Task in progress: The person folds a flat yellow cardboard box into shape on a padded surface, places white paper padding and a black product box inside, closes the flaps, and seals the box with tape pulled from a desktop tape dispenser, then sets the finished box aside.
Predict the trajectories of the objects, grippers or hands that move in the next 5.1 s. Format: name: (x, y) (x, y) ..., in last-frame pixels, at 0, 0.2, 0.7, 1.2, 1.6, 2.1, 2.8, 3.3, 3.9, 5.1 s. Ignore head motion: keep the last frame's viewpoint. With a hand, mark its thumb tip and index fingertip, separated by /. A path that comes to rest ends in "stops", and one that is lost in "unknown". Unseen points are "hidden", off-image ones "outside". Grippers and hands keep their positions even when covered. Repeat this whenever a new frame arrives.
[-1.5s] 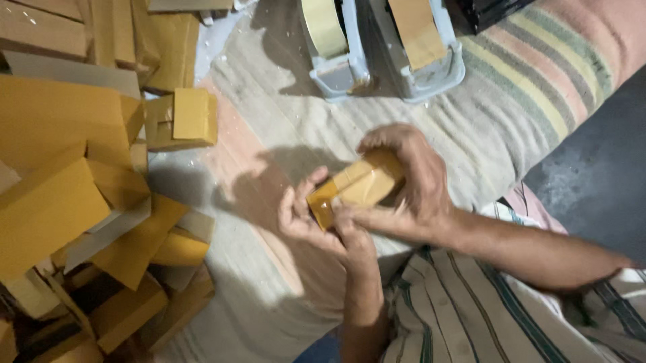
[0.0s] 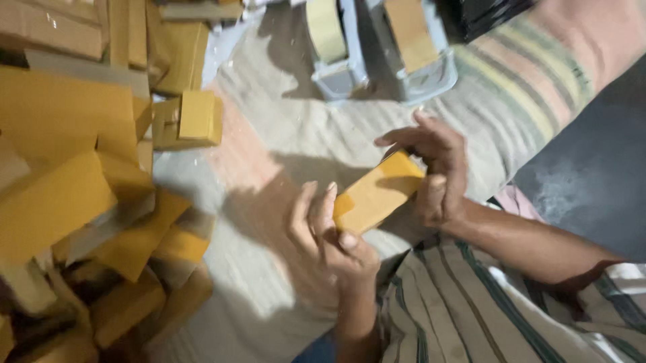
taped yellow cardboard box: (378, 194) (380, 183) (327, 205) (342, 182) (346, 182) (342, 183) (335, 187) (337, 186) (333, 194) (350, 182)
left hand: (349, 238)/(329, 184) (415, 199)/(373, 140) (249, 212)/(271, 181) (239, 256)/(270, 211) (248, 261)/(285, 207) (265, 248)/(294, 200) (290, 185)/(265, 172) (283, 179)/(260, 168) (319, 253)/(305, 223) (273, 286)/(270, 232)
right hand: (437, 184)/(423, 125) (418, 183)/(392, 133) (332, 175)/(336, 132) (272, 237)/(254, 193) (278, 237)/(257, 196) (299, 199)/(283, 157) (357, 165)/(350, 124) (358, 163)/(350, 126) (359, 165)/(345, 130) (275, 237)/(258, 191)

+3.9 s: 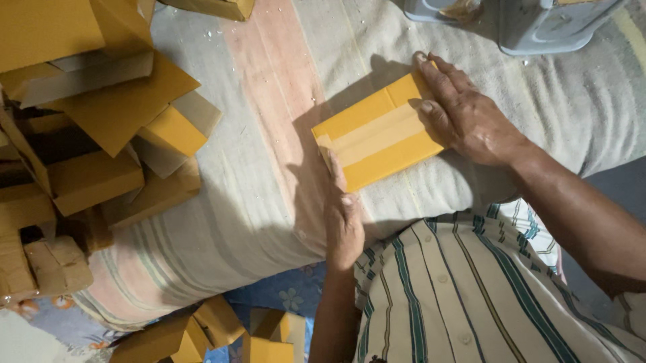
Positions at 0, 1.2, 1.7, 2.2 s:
taped yellow cardboard box: (380, 132) (397, 124) (371, 140) (377, 130)
left hand: (345, 194)/(332, 154) (272, 210)/(283, 151) (291, 197)/(303, 145) (342, 181)/(329, 127)
right hand: (424, 107)/(425, 57) (293, 159)/(289, 97) (363, 113)/(372, 56) (410, 152)/(412, 99)

